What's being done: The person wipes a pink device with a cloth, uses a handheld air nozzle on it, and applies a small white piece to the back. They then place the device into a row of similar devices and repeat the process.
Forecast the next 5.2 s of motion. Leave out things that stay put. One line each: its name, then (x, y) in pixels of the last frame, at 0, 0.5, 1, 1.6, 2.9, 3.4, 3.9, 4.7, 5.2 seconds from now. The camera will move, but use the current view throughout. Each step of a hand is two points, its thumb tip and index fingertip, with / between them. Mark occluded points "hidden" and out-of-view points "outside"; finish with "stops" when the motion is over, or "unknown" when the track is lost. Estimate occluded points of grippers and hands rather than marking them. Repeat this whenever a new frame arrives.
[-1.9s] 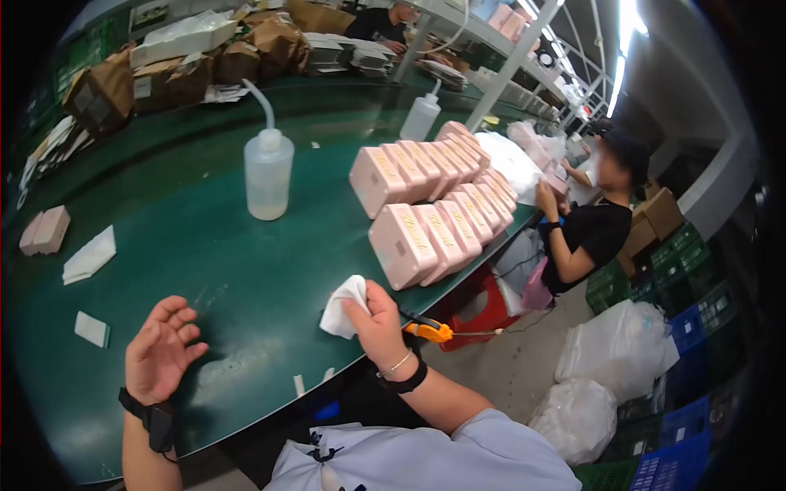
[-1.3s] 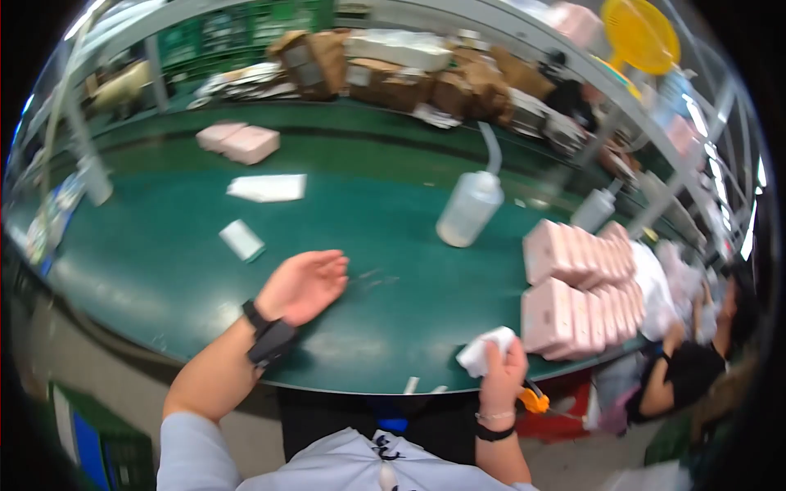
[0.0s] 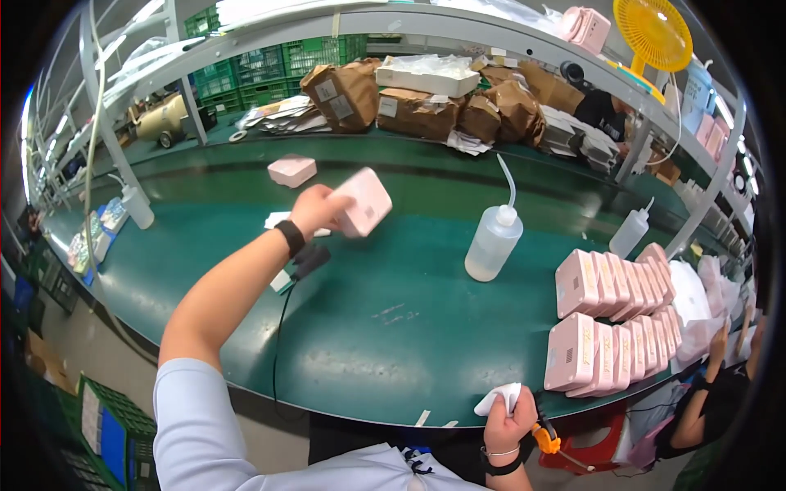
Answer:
white wiping cloth: (497, 399) (495, 398) (497, 404) (499, 388) (430, 361) (398, 348) (454, 359) (452, 362) (457, 345)
pink device: (362, 203) (359, 244) stops
pink device: (292, 171) (292, 171) (309, 165) (414, 277) (390, 381) (410, 376) (403, 378) (415, 376) (415, 373)
left hand: (350, 196)/(341, 203) (330, 176)/(321, 190) (312, 159)/(314, 159) (340, 266)/(349, 227) (376, 396)/(372, 354) (377, 397)/(374, 355) (382, 398)/(378, 351) (386, 398)/(385, 352) (384, 399)/(384, 355)
right hand: (500, 399)/(503, 394) (497, 399)/(500, 395) (498, 405)/(500, 399) (501, 390)/(503, 387) (369, 409)/(395, 373) (363, 419)/(390, 382) (402, 406)/(445, 373) (390, 418)/(431, 376) (400, 408)/(441, 369)

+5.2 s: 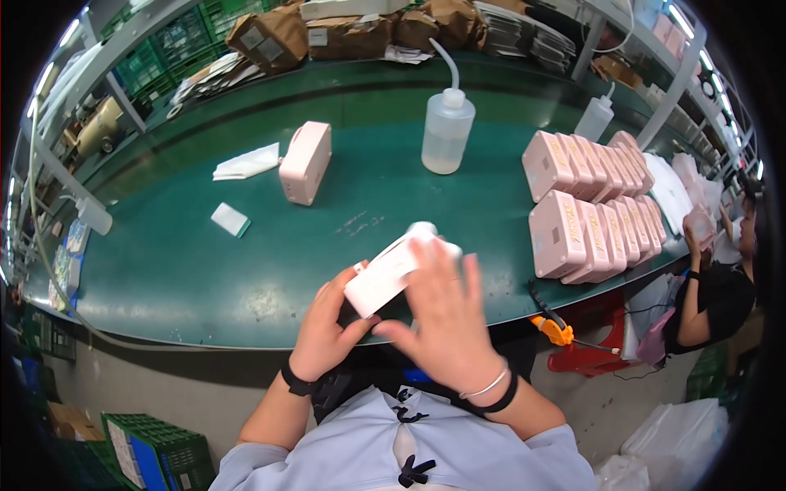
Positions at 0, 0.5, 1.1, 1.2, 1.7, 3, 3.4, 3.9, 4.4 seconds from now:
white wiping cloth: (430, 239) (460, 276) (478, 293) (481, 289) (481, 279) (447, 312) (458, 297) (386, 295) (368, 293)
pink device: (387, 274) (380, 279) (384, 284) (389, 280) (434, 255) (437, 331) (353, 330) (366, 330) (368, 350)
left hand: (370, 320)/(357, 271) (358, 322)/(345, 273) (369, 331)/(347, 272) (372, 330)/(339, 261) (417, 305)/(418, 221) (431, 350)/(431, 303) (304, 309)/(357, 283) (314, 299)/(346, 273) (312, 305)/(353, 273)
right hand: (386, 323)/(419, 270) (440, 317)/(466, 274) (488, 294)/(491, 285) (492, 292)/(492, 283) (499, 275)/(490, 258) (466, 386)/(462, 283) (486, 298)/(463, 265) (387, 382)/(387, 318) (372, 399)/(374, 324)

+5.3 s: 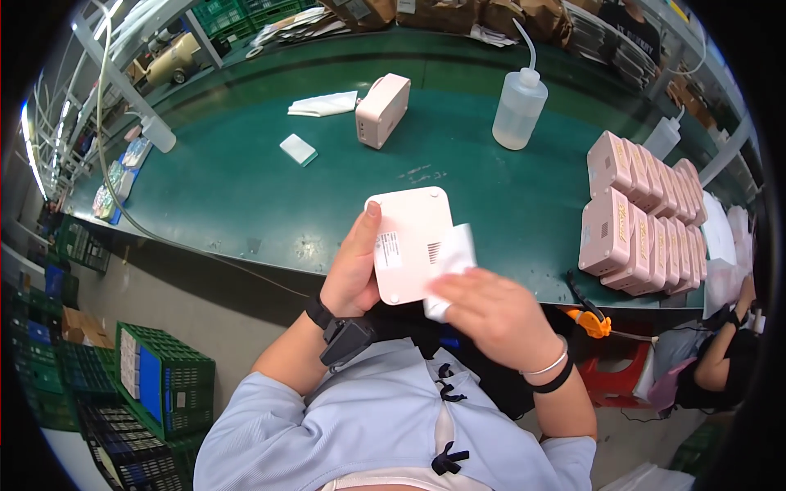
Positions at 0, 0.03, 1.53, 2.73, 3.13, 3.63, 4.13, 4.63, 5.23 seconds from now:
white wiping cloth: (452, 268) (462, 263) (426, 266) (514, 245) stops
pink device: (413, 244) (411, 242) hidden (345, 237) (331, 246) (375, 244) (410, 220) (415, 226) (423, 229)
white and teal sponge block: (297, 150) (297, 150) (297, 150) (297, 150) (297, 150) (297, 150) (297, 150) (428, 168) (469, 226)
right hand: (447, 334)/(438, 321) (457, 324)/(449, 310) (397, 353)/(409, 301) (595, 318)/(594, 308) (537, 333)/(538, 334) (390, 290)/(408, 244) (425, 254)/(439, 213) (445, 245)/(489, 184) (464, 259)/(469, 228)

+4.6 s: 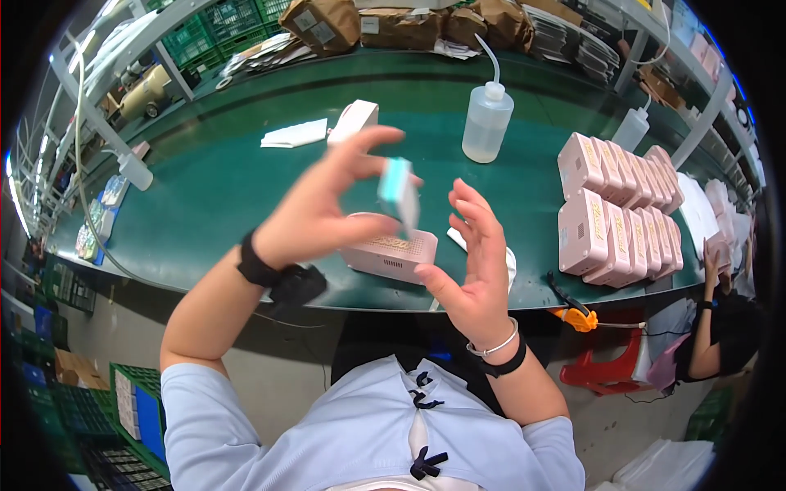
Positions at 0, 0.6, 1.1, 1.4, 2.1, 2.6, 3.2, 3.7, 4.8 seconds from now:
pink device: (391, 252) (400, 253) (398, 252) (398, 251) (337, 301) (264, 360) (254, 401) (217, 401) (396, 270)
white and teal sponge block: (398, 194) (444, 243) (440, 250) (435, 225) (446, 225) stops
orange air nozzle gun: (576, 318) (576, 318) (576, 318) (576, 318) (576, 318) (529, 349) (365, 367) (335, 379) (564, 351)
left hand: (384, 226)/(390, 131) (406, 282)/(412, 220) (406, 281)/(415, 225) (406, 282)/(413, 228) (336, 334)/(320, 271) (281, 383)/(254, 349) (251, 407)/(246, 386) (211, 393)/(221, 381) (368, 286)/(400, 260)
right hand: (422, 266)/(459, 203) (443, 276)/(444, 246) (441, 274)/(442, 245) (437, 254)/(438, 225) (573, 312)/(572, 307) (516, 360)/(505, 337) (378, 385)/(403, 358) (350, 389)/(370, 363) (544, 351)/(528, 344)

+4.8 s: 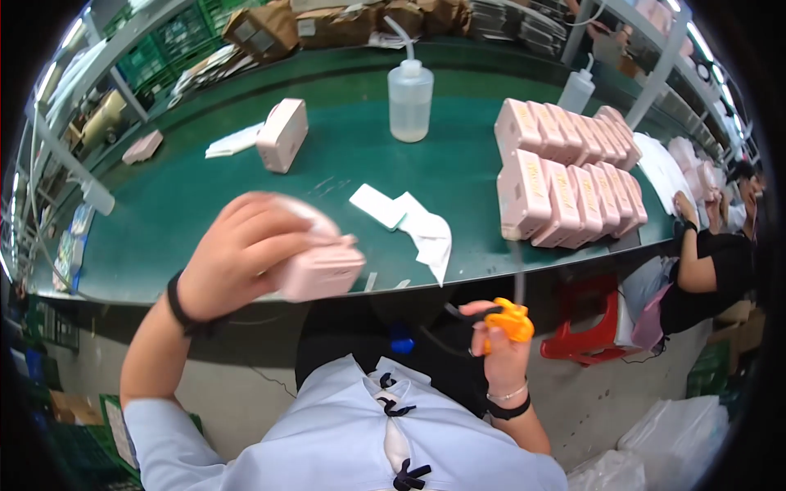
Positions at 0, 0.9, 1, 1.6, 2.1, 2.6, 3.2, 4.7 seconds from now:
pink device: (282, 135) (282, 135) (281, 135) (219, 283) (185, 339) (201, 370) (185, 359) (239, 285)
pink device: (314, 255) (486, 198) stops
orange air nozzle gun: (510, 322) (510, 339) (485, 339) (401, 321) (353, 349) (346, 327) (341, 349) (442, 326)
left hand: (291, 274)/(310, 243) (322, 140)/(306, 103) (296, 139)/(270, 113) (193, 284)/(206, 260) (187, 364)/(167, 327) (182, 382)/(186, 344) (172, 377)/(175, 357) (223, 316)/(216, 284)
right hand: (490, 324)/(476, 319) (491, 341)/(480, 327) (468, 345)/(463, 325) (396, 340)/(417, 316) (361, 371)/(387, 342) (351, 347)/(381, 322) (348, 359)/(372, 337) (426, 348)/(429, 330)

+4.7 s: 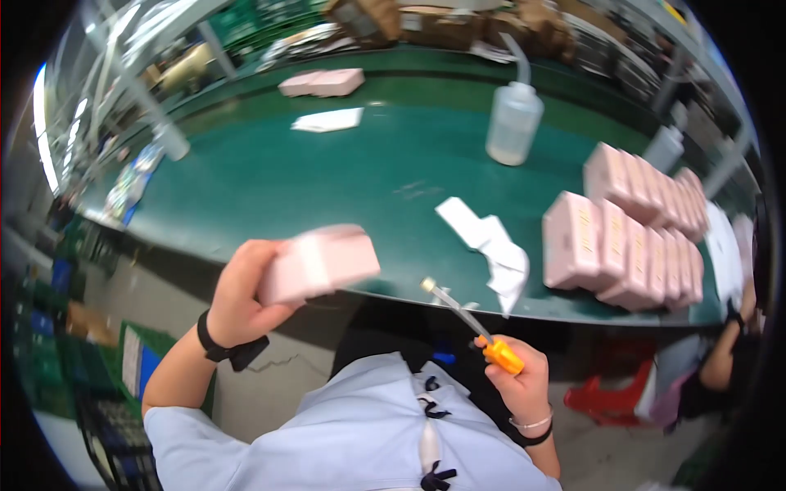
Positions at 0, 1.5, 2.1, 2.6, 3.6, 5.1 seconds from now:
pink device: (321, 264) (529, 212) (460, 176) (560, 220) (561, 232) (587, 264)
orange air nozzle gun: (502, 356) (550, 387) (470, 327) (481, 328) stops
pink device: (301, 83) (301, 83) (301, 83) (301, 83) (301, 83) (475, 60)
left hand: (295, 290)/(299, 258) (546, 233)/(525, 206) (431, 190)/(464, 186) (553, 251)/(567, 211) (583, 286)/(580, 211) (467, 82)/(458, 63)
right hand: (479, 372)/(486, 355) (520, 384)/(528, 366) (464, 332)/(470, 319) (595, 280)/(608, 236) (697, 281)/(706, 293) (676, 342)/(692, 346)

